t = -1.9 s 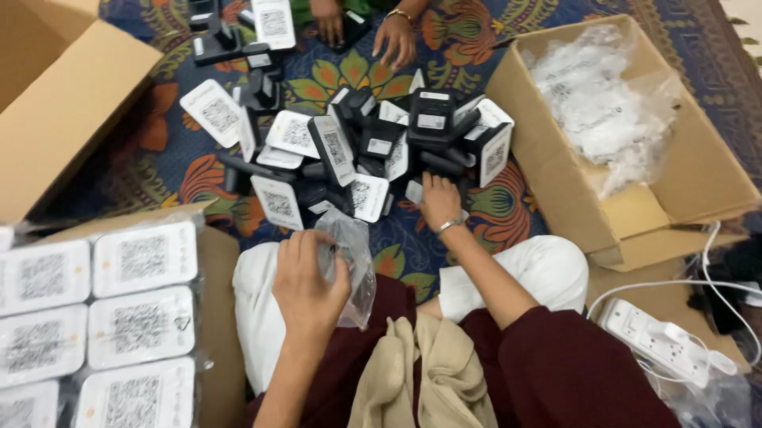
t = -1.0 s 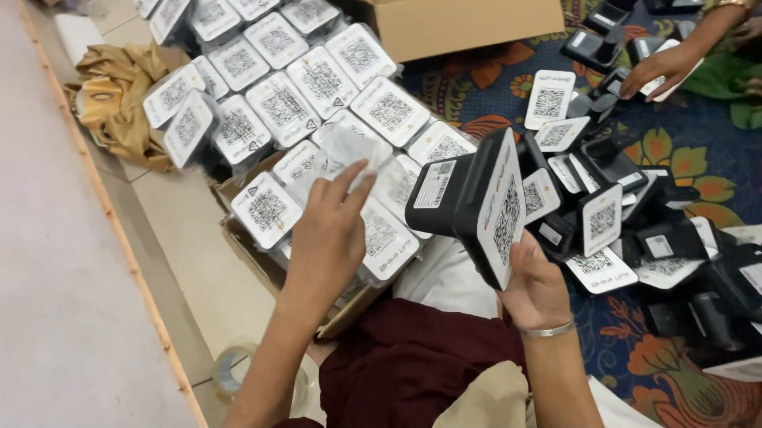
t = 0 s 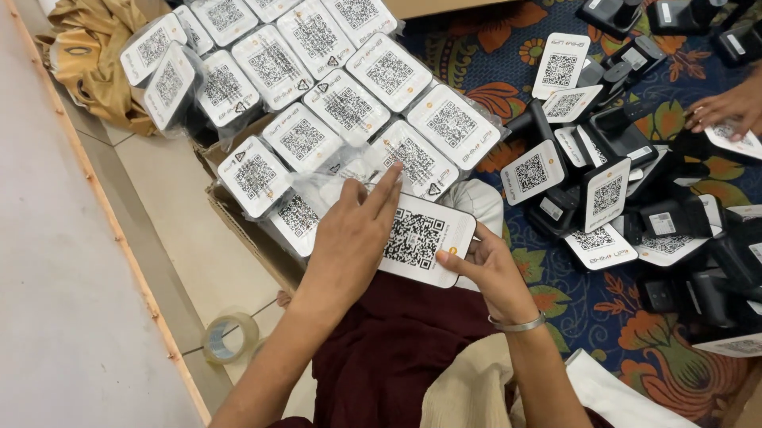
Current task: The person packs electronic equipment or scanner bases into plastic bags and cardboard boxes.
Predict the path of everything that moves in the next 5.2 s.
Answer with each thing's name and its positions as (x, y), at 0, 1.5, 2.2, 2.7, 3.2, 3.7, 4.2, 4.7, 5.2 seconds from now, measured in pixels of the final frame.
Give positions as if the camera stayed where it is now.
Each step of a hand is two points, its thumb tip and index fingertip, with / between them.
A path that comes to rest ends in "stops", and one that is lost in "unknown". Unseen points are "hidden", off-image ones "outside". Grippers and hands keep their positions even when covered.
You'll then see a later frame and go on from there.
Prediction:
black stand with white QR plate: (419, 240) (385, 241) (394, 233) (404, 219) (328, 221) (322, 236) (335, 249) (339, 255) (339, 255)
clear plastic bag: (345, 190) (416, 207) (394, 214) (404, 219) (326, 231) (322, 243) (335, 253) (339, 258) (339, 258)
left hand: (372, 224)/(392, 180) (409, 236)/(416, 161) (395, 176)/(399, 160) (399, 189)/(396, 173) (300, 196)/(305, 199) (295, 214)/(295, 223) (319, 221)/(312, 198) (337, 188)/(281, 172) (344, 170)/(295, 167)
right hand: (438, 259)/(440, 222) (423, 211)/(403, 187) (393, 231)/(408, 174) (411, 203)/(415, 189) (339, 293)/(342, 202) (352, 282)/(330, 232) (363, 281)/(333, 238) (363, 251)/(366, 190) (378, 231)/(380, 186)

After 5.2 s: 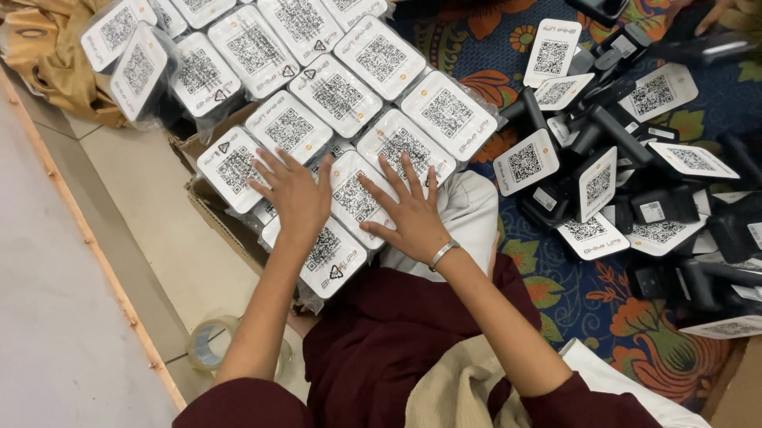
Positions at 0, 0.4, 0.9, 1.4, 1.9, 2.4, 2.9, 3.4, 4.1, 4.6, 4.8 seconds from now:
black stand with white QR plate: (596, 184) (596, 184) (596, 184) (596, 184) (596, 184) (612, 170) (592, 186) (532, 239) (516, 267) stops
black stand with white QR plate: (592, 235) (592, 235) (592, 235) (592, 235) (592, 235) (592, 235) (592, 235) (592, 235) (586, 225) (575, 275) (598, 317)
black stand with white QR plate: (526, 162) (526, 162) (526, 162) (526, 162) (526, 162) (526, 162) (526, 162) (530, 158) (517, 173) (572, 248) (572, 248)
left hand: (326, 160)/(275, 157) (434, 136)/(424, 95) (433, 136)/(425, 98) (465, 119)/(470, 84) (507, 146)/(505, 113) (593, 182)/(597, 175) (553, 164)/(569, 164) (527, 166)/(536, 162) (531, 164)/(532, 150) (574, 272)/(570, 258) (597, 332)/(592, 319)
right hand: (362, 224)/(363, 177) (422, 189)/(439, 138) (420, 186)/(435, 137) (449, 163)/(468, 114) (496, 187)/(505, 151) (571, 213)/(579, 206) (591, 191)/(636, 178) (556, 201)/(546, 209) (541, 217)/(571, 196) (607, 265)/(603, 269) (644, 317)/(657, 312)

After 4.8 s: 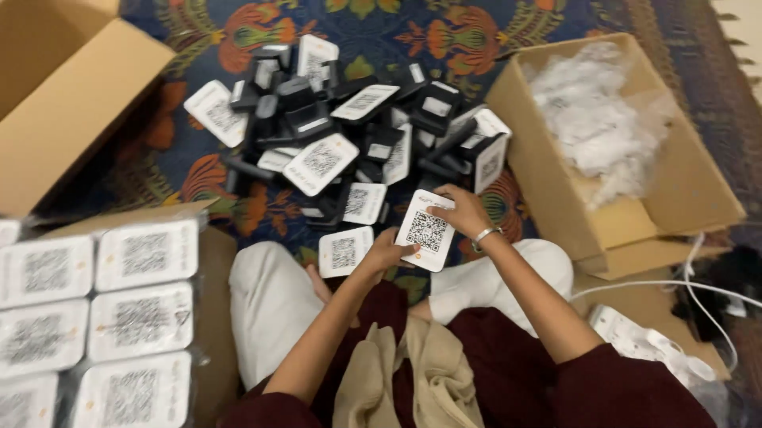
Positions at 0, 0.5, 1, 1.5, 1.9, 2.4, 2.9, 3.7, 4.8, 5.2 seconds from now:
black stand with white QR plate: (426, 229) (458, 219) (440, 234) (430, 231) (430, 231) (430, 231) (430, 231) (430, 231) (426, 234) (488, 208)
clear plastic bag: hidden (616, 156) (622, 147) (452, 261) (407, 254) (348, 231) (330, 218) (387, 213) (364, 229) (364, 229)
left hand: (420, 248)/(416, 239) (449, 228)/(439, 217) (454, 226)/(445, 205) (418, 212)/(409, 181) (395, 228)/(390, 226) (293, 203)/(300, 210) (255, 220)/(270, 222) (328, 209)/(304, 192) (342, 234)/(346, 214) (344, 238)/(350, 211)
right hand: (431, 210)/(439, 196) (590, 180)/(607, 174) (618, 185)/(610, 183) (513, 206)/(500, 242) (484, 206)/(435, 239) (468, 201)/(475, 206) (424, 235)/(390, 251) (481, 225)/(457, 192) (420, 246)/(420, 246) (500, 227)/(508, 221)

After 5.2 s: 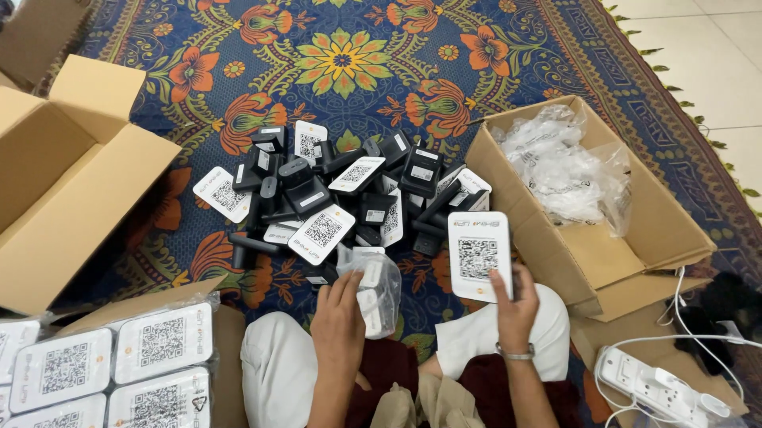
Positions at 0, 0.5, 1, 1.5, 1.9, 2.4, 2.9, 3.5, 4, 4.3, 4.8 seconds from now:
black stand with white QR plate: (480, 256) (458, 310) (430, 296) (419, 298) (416, 318) (417, 318) (417, 318) (417, 318) (426, 321) (432, 320) (360, 297)
clear plastic bag: (369, 289) (412, 309) (413, 289) (428, 296) (420, 304) (426, 293) (426, 297) (422, 303) (428, 316) (433, 320) (361, 296)
left hand: (350, 299)/(354, 273) (393, 305)/(405, 265) (432, 321)/(454, 274) (455, 333)/(476, 287) (397, 304)/(395, 268) (384, 261)/(381, 255) (410, 270)/(412, 264) (409, 279)/(412, 272) (439, 319)/(431, 296) (443, 303)/(428, 286) (316, 284)/(328, 281)
right hand: (493, 274)/(499, 267) (502, 279)/(479, 278) (461, 310)/(457, 299) (431, 303)/(445, 302) (439, 291)/(419, 287) (479, 280)/(478, 273) (449, 300)/(444, 290) (426, 277)/(426, 279) (440, 288)/(442, 286) (451, 307)/(466, 294) (381, 313)/(386, 280)

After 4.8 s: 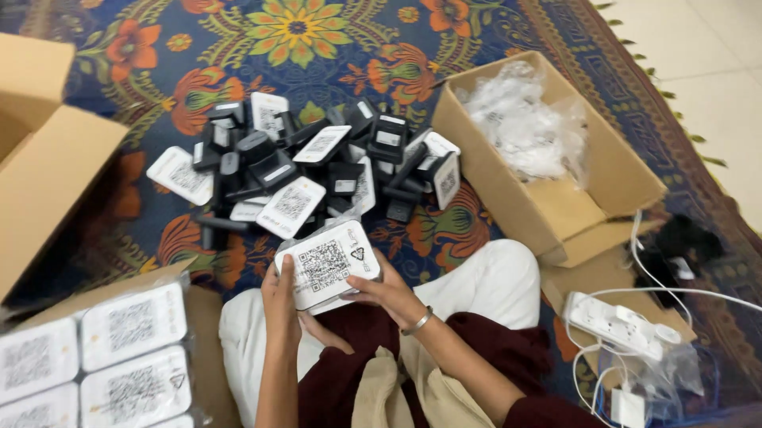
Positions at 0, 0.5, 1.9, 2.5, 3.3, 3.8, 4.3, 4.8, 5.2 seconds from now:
black stand with white QR plate: (326, 264) (135, 397) outside outside hidden hidden hidden hidden hidden
clear plastic bag: (326, 262) (122, 404) outside outside hidden hidden hidden hidden hidden
clear plastic bag: hidden hidden hidden hidden (515, 137) (513, 132) (380, 241) (375, 248) (375, 259)
left hand: (284, 257)/(297, 254) (122, 422)/(129, 394) outside (310, 251)/(284, 226) (480, 192)/(476, 172) (402, 208)/(405, 206) (317, 247)/(332, 249) (324, 255)/(322, 241) (309, 248)/(314, 249)
right hand: (350, 279)/(355, 248) (188, 353)/(181, 311) outside (290, 238)/(278, 225) (538, 147)/(536, 145) (511, 167)/(528, 150) (429, 240)/(425, 231) (416, 261)/(405, 247) (422, 254)/(413, 263)

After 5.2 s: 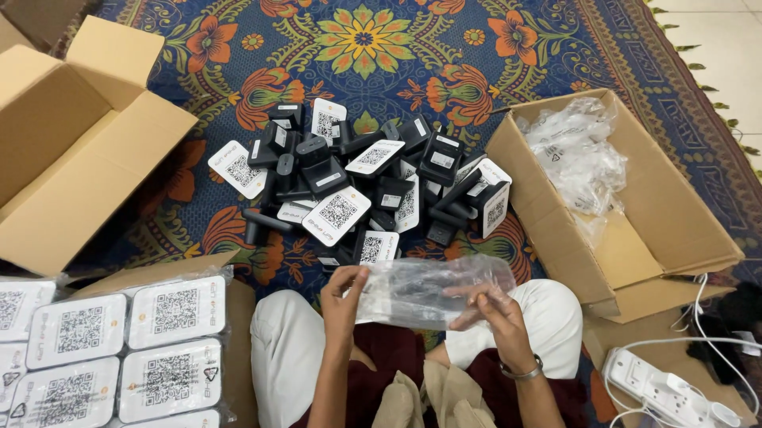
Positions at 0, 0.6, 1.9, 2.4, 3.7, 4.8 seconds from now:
black stand with white QR plate: (373, 302) (373, 302) (372, 291) (441, 304) (433, 306) (407, 318)
clear plastic bag: (431, 292) (404, 294) (331, 269) (377, 278) (396, 309) (407, 299)
left hand: (366, 271)/(369, 272) (322, 245)/(316, 229) (322, 278)/(315, 263) (357, 284)/(371, 254) (392, 284)/(412, 248) (378, 312)/(382, 273)
right hand: (482, 296)/(470, 303) (475, 306)/(471, 260) (372, 304)/(372, 306) (444, 330)/(452, 311) (462, 311)/(459, 292) (407, 296)/(399, 295)

